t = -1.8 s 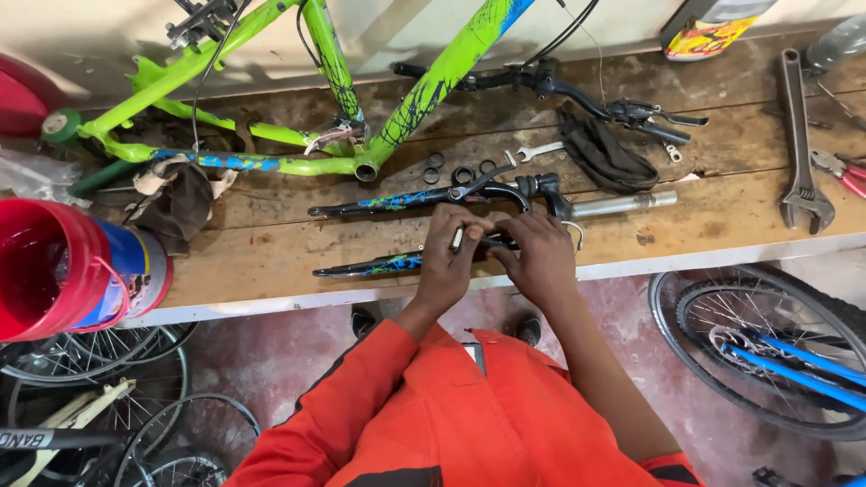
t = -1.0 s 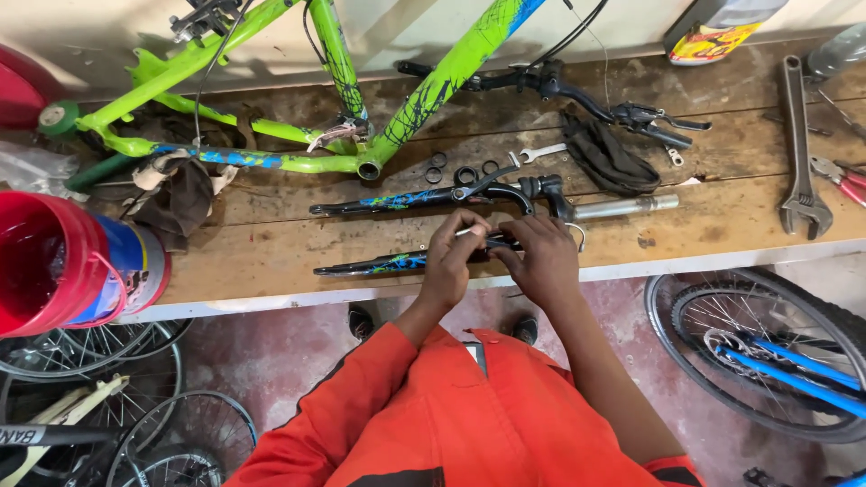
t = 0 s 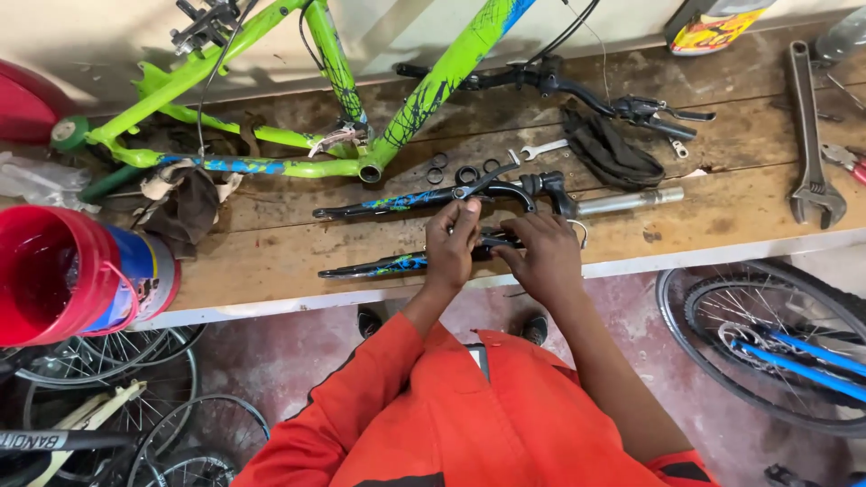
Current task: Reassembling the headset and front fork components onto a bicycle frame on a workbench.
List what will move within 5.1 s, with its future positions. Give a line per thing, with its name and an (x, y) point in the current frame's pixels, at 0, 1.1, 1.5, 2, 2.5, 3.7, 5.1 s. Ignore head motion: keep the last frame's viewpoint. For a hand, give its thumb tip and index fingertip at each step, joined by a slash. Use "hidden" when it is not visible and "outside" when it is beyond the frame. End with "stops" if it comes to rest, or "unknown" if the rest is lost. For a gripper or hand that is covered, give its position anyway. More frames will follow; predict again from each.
folding hex key multi-tool: (455, 227) (468, 227) (478, 224) (471, 228) (463, 231) (467, 227) (460, 221)
left hand: (473, 202)/(479, 229) (486, 210)/(483, 217) (521, 225)/(493, 251) (474, 198)/(489, 237) (473, 201)/(484, 239) (470, 200)/(479, 239) (481, 201)/(484, 199)
right hand: (493, 247)/(503, 227) (492, 247)/(502, 229) (493, 243)/(509, 234) (493, 248)/(517, 208) (519, 256)/(565, 242) (511, 256)/(530, 203) (516, 240)/(535, 202)

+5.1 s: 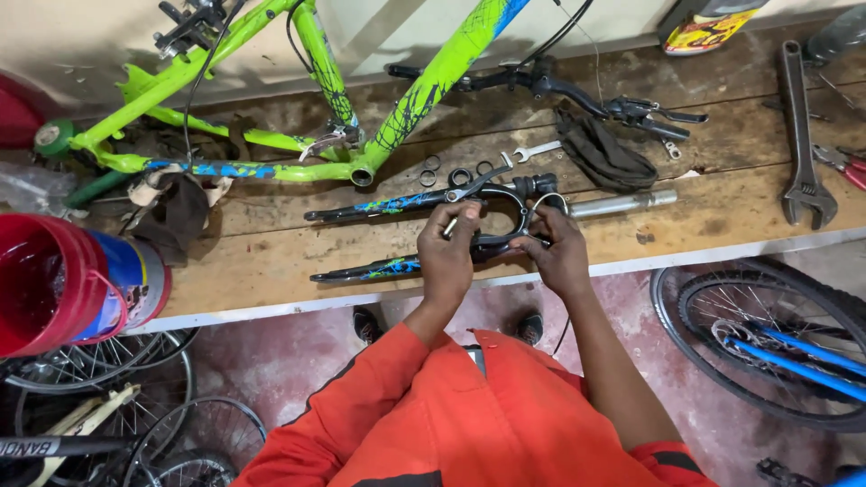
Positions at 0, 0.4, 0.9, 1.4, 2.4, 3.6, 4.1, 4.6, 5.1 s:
folding hex key multi-tool: (452, 226) (455, 227) (459, 232) (471, 230) (462, 230) (465, 230) (456, 233) (463, 230) (463, 229)
left hand: (473, 206)/(476, 203) (471, 219)/(468, 198) (473, 208)/(485, 224) (490, 200)/(479, 252) (483, 205)/(475, 241) (483, 209)/(471, 246) (450, 205)/(463, 244) (470, 211)/(465, 246) (473, 215)/(461, 243)

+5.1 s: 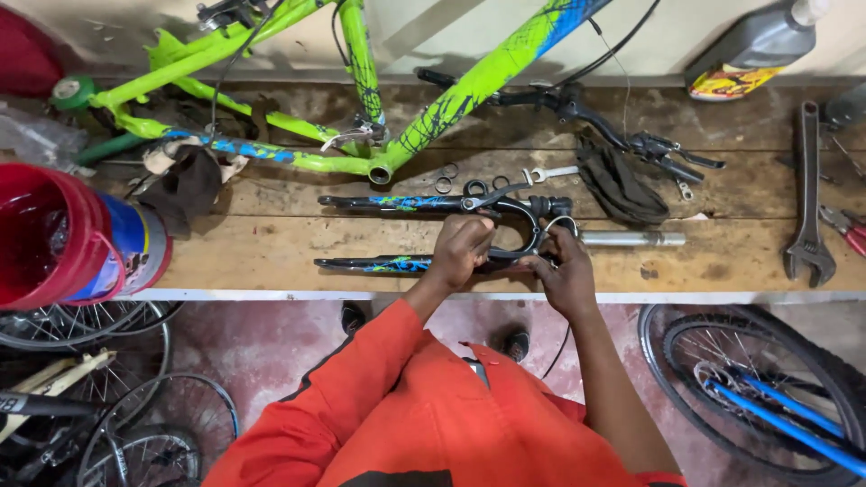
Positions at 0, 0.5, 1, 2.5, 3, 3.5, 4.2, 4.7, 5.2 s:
folding hex key multi-tool: (478, 239) (465, 235) (475, 240) (491, 273) (485, 275) (475, 293) (468, 205) (467, 197) (463, 196)
left hand: (490, 226)/(474, 252) (469, 209)/(462, 245) (484, 211)/(485, 245) (488, 263)/(501, 246) (457, 281)/(466, 259) (466, 295)/(463, 271) (441, 268)/(430, 210) (439, 279)/(428, 208) (438, 278)/(427, 208)
right hand: (520, 260)/(540, 223) (512, 280)/(554, 244) (516, 294)/(538, 312) (481, 288)/(487, 271) (500, 280)/(502, 265) (471, 299)/(465, 292) (470, 206)/(477, 199) (461, 208)/(466, 200) (474, 205)/(484, 199)

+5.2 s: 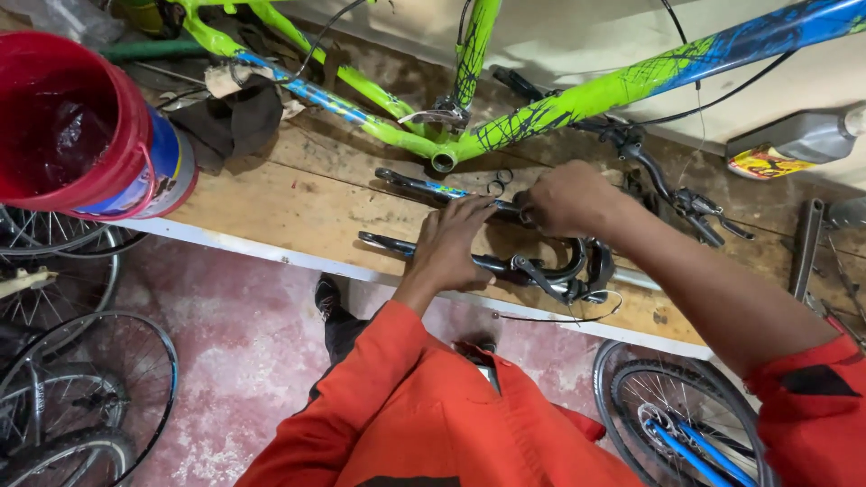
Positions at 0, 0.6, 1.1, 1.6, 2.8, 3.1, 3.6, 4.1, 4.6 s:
folding hex key multi-tool: (528, 207) (525, 203) (528, 202) (616, 151) (516, 324) (519, 314) (519, 306) (519, 305) (529, 303)
left hand: (493, 282)/(496, 210) (496, 284)/(496, 209) (505, 282)/(497, 207) (504, 290)/(500, 214) (558, 259)/(547, 255) (552, 258)/(546, 251) (550, 252)/(542, 246) stops
right hand: (539, 219)/(546, 215) (520, 208)/(533, 210) (523, 201)/(532, 208) (585, 144)/(598, 151) (528, 307)/(518, 299) (530, 299)/(521, 291) (531, 293)/(521, 285) (533, 291)/(522, 281) (531, 289)/(531, 282)

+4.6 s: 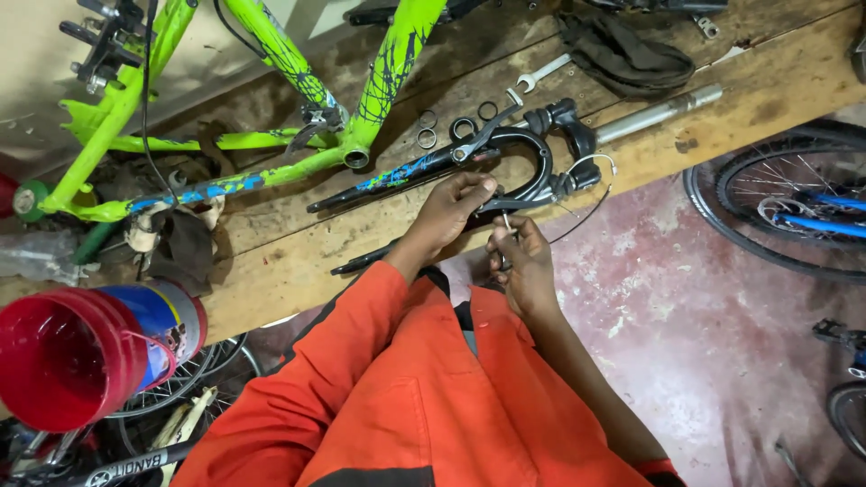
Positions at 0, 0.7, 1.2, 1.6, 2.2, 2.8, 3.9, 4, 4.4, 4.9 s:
right hand: (499, 229)/(498, 220) (493, 236)/(513, 223) (499, 229)/(500, 224) (491, 233)/(502, 224) (523, 222)/(495, 228) (500, 232)/(501, 227) (522, 218)/(490, 235) (522, 212)/(489, 235) (477, 234)/(487, 232) (488, 227)/(493, 238)

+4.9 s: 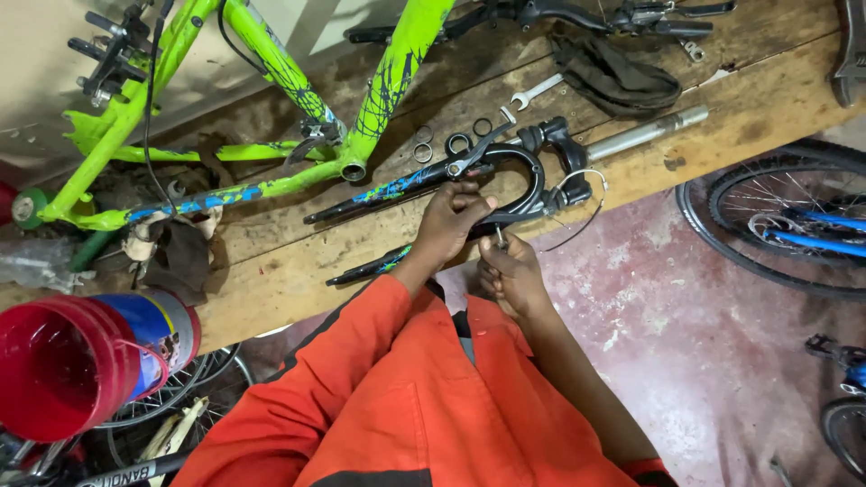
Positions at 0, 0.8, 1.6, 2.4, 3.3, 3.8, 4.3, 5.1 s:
folding hex key multi-tool: (501, 245) (494, 251) (495, 246) (514, 99) (452, 123) (445, 125) (450, 121) (450, 117)
left hand: (494, 204)/(480, 188) (475, 198)/(463, 188) (473, 171)/(461, 144) (478, 178)/(459, 142) (468, 176)/(450, 154) (466, 178)/(450, 155) (469, 178)/(451, 154) (472, 173)/(469, 159)
right hand: (483, 240)/(488, 251) (468, 257)/(484, 250) (488, 263)/(509, 258) (506, 109)/(502, 96) (449, 136)/(438, 129) (442, 136)/(434, 139) (462, 127)/(453, 129) (461, 128)/(451, 134)

